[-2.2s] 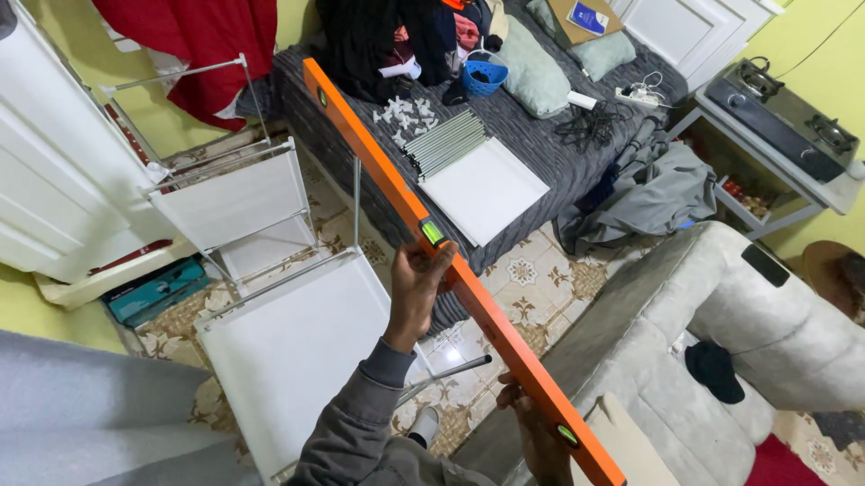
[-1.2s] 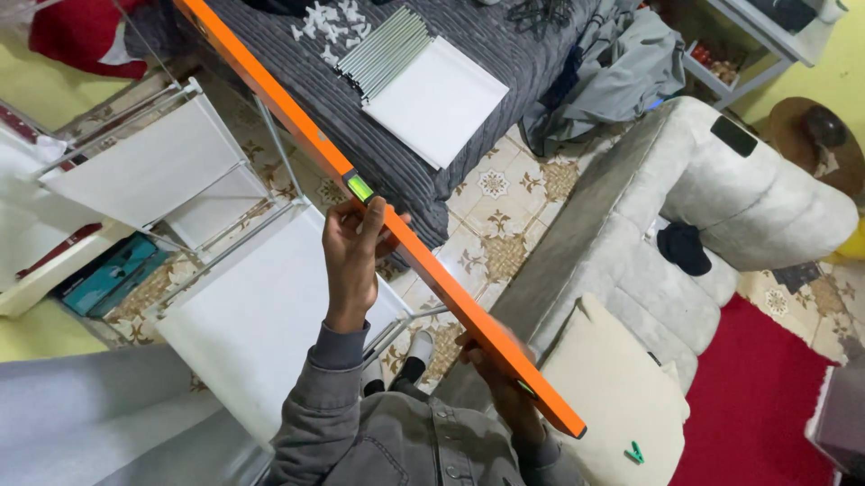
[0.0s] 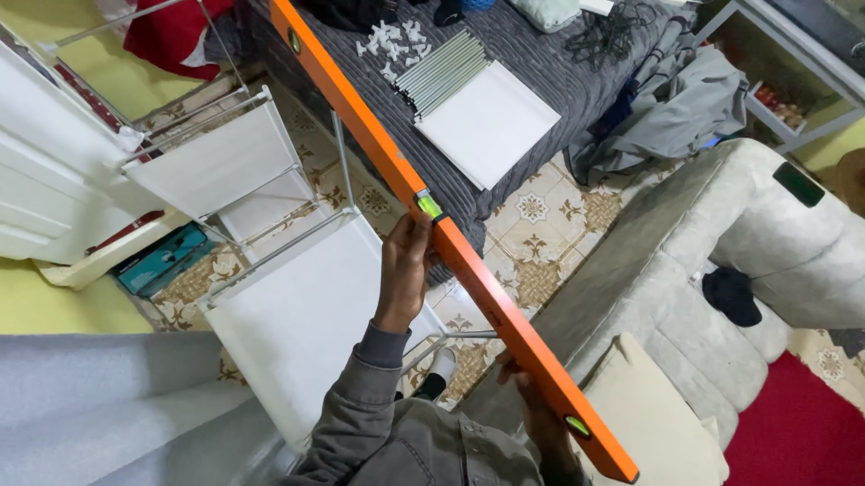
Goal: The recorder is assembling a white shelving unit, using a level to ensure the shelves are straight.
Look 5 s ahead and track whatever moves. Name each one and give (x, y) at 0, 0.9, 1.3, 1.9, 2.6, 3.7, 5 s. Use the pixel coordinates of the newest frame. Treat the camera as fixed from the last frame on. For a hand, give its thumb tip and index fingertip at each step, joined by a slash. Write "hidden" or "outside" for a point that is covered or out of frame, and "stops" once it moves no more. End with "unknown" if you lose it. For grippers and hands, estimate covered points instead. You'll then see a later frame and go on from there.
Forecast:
orange spirit level: (432, 220) (353, 302) (280, 343) (258, 376) (295, 417) (283, 416) (292, 362)
left hand: (420, 220)/(440, 216) (229, 362)/(250, 342) outside/(149, 433) outside outside outside (186, 434)/(197, 424)
right hand: (516, 377)/(512, 349) (514, 240)/(506, 258) (447, 241)/(439, 262) (437, 276)/(424, 288) (456, 313)/(448, 266) (445, 309)/(440, 271) (399, 297)/(395, 304)

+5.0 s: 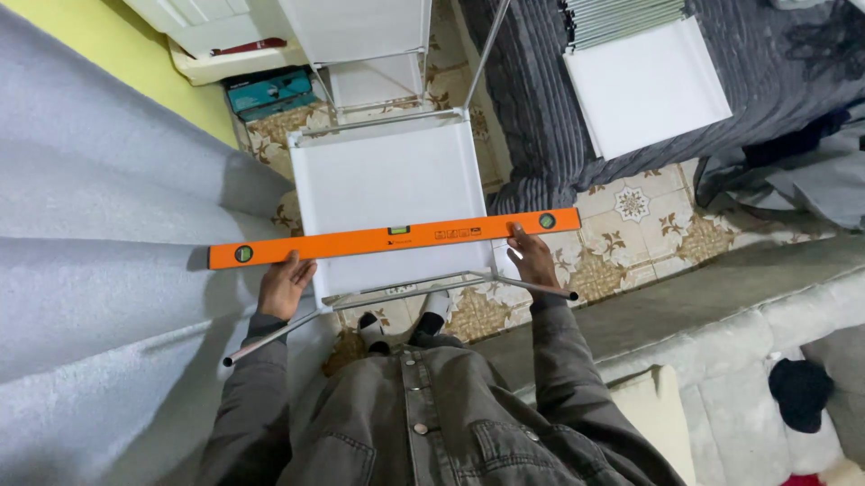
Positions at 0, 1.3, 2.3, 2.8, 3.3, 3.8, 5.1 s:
left hand: (291, 255)/(300, 251) (374, 304)/(379, 310) (679, 250)/(676, 259) (682, 177)/(677, 182) (642, 85)/(644, 89) (658, 37)/(662, 39) (726, 4)/(728, 12)
right hand: (521, 226)/(512, 230) (527, 257)/(516, 253) (631, 246)/(618, 241) (716, 225)/(707, 222) (713, 121)/(695, 127) (698, 76)/(684, 78) outside

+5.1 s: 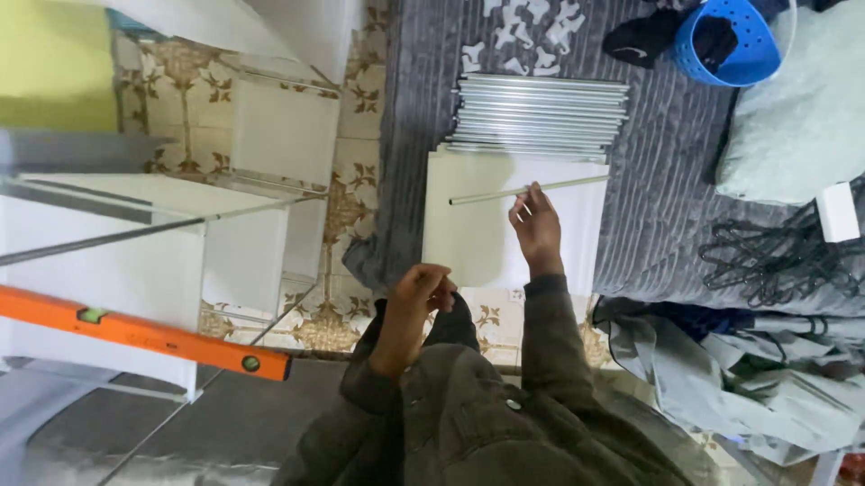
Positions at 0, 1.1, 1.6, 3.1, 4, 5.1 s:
metal rod: (528, 189) (234, 408) outside outside outside outside
left hand: (431, 274)/(446, 277) outside/(102, 481) outside outside outside outside
right hand: (536, 188)/(528, 192) (348, 343)/(344, 320) (68, 432)/(69, 411) outside outside outside

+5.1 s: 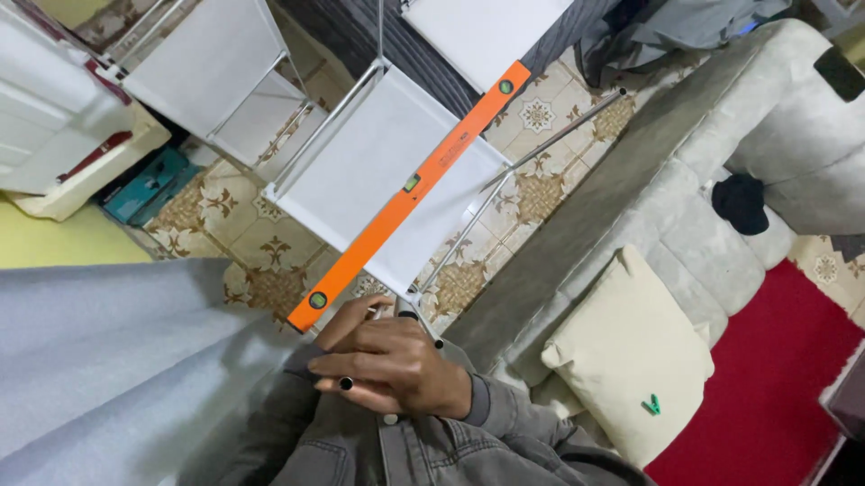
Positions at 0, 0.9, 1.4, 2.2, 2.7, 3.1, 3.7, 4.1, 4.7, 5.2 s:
orange spirit level: (415, 188) (415, 188) (415, 188) (415, 188) (415, 188) (415, 188) (415, 188) (415, 188) (457, 148) (446, 158)
metal rod: (349, 379) (319, 236) (254, 189) (275, 133) (281, 149) (294, 184) (284, 171) (293, 182) stops
left hand: (388, 331)/(393, 303) (309, 198)/(319, 193) (284, 170)/(294, 167) (282, 149)/(289, 147) (280, 149)/(288, 149) (273, 152)/(293, 152) (273, 153)/(295, 151) (279, 157)/(288, 150) (299, 197)/(310, 196) (306, 249)/(318, 228)
right hand: (343, 385)/(320, 366) (252, 203)/(261, 188) (227, 187)/(269, 163) (315, 180)/(309, 176) (314, 171)/(305, 165) (309, 168)/(309, 167) (309, 164)/(306, 162) (325, 179)/(342, 185) (370, 247)/(394, 257) (334, 246)/(342, 241)

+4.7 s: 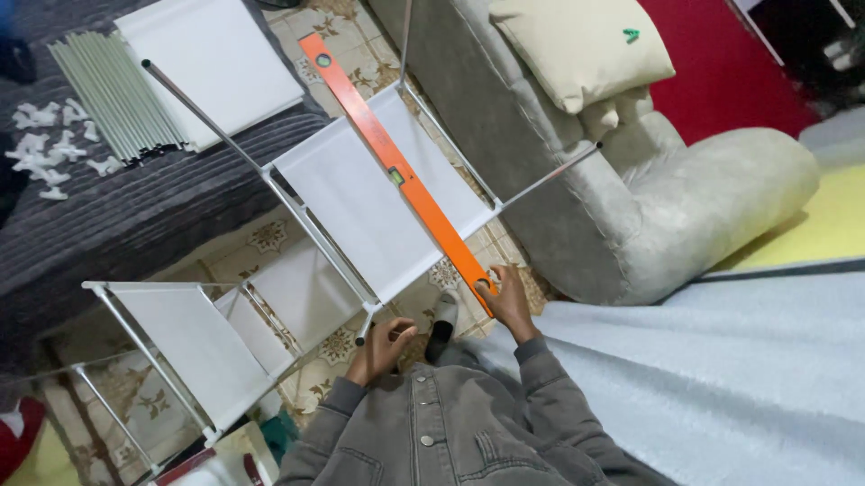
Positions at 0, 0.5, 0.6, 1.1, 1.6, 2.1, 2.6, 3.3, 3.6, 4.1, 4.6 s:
orange spirit level: (401, 175) (446, 185) (463, 176) (515, 161) (541, 291) (578, 283) (585, 253) (628, 211) (628, 209) (625, 212) (671, 239)
left hand: (413, 332)/(411, 323) (463, 342)/(440, 327) (477, 341)/(448, 327) (510, 362)/(497, 339) (410, 422)/(405, 401) (334, 462)/(339, 403) (385, 379)/(365, 346) (382, 328)/(376, 297) (380, 320)/(378, 290) (397, 336)/(394, 314) (441, 364)/(433, 318)
right hand: (475, 284)/(491, 266) (475, 312)/(466, 306) (486, 311)/(474, 304) (506, 331)/(485, 309) (570, 235)/(542, 223) (610, 201)/(578, 197) (609, 195)/(582, 188) (641, 179)/(605, 161) (622, 188)/(600, 161) (614, 180)/(596, 161) (643, 195)/(615, 167)

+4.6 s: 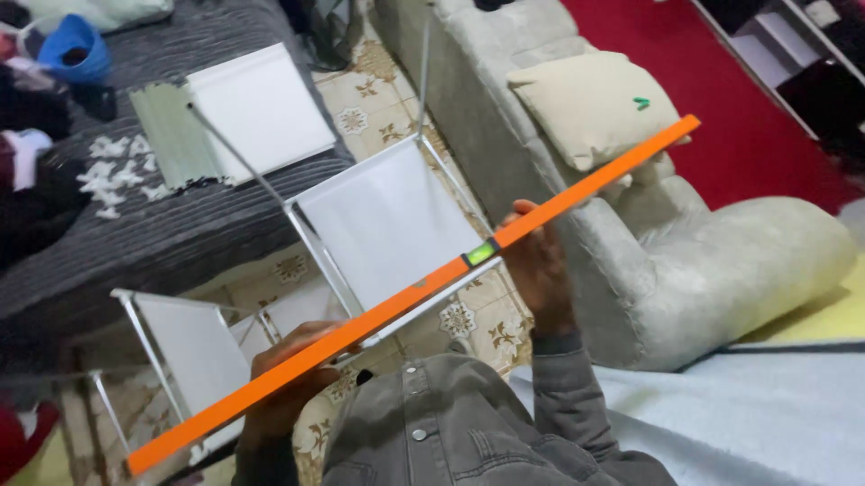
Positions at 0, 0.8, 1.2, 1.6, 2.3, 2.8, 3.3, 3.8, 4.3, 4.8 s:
orange spirit level: (473, 259) (475, 268) (455, 263) (451, 259) (449, 255) (454, 250) (455, 272) (442, 275) (438, 282) (435, 289)
left hand: (337, 372)/(335, 331) (341, 384)/(342, 337) (323, 387)/(319, 339) (321, 382)/(309, 339) (314, 378)/(302, 340) (317, 370)/(307, 334) (317, 375)/(311, 346) (305, 381)/(306, 344) (304, 385)/(300, 356) (298, 399)/(291, 364)
right hand: (538, 231)/(519, 206) (544, 240)/(525, 219) (521, 235)/(504, 213) (529, 228)/(505, 208) (522, 220)/(505, 194) (538, 215)/(513, 197) (599, 197)/(582, 179) (582, 202)/(569, 180) (583, 207)/(570, 186) (573, 212)/(563, 188)

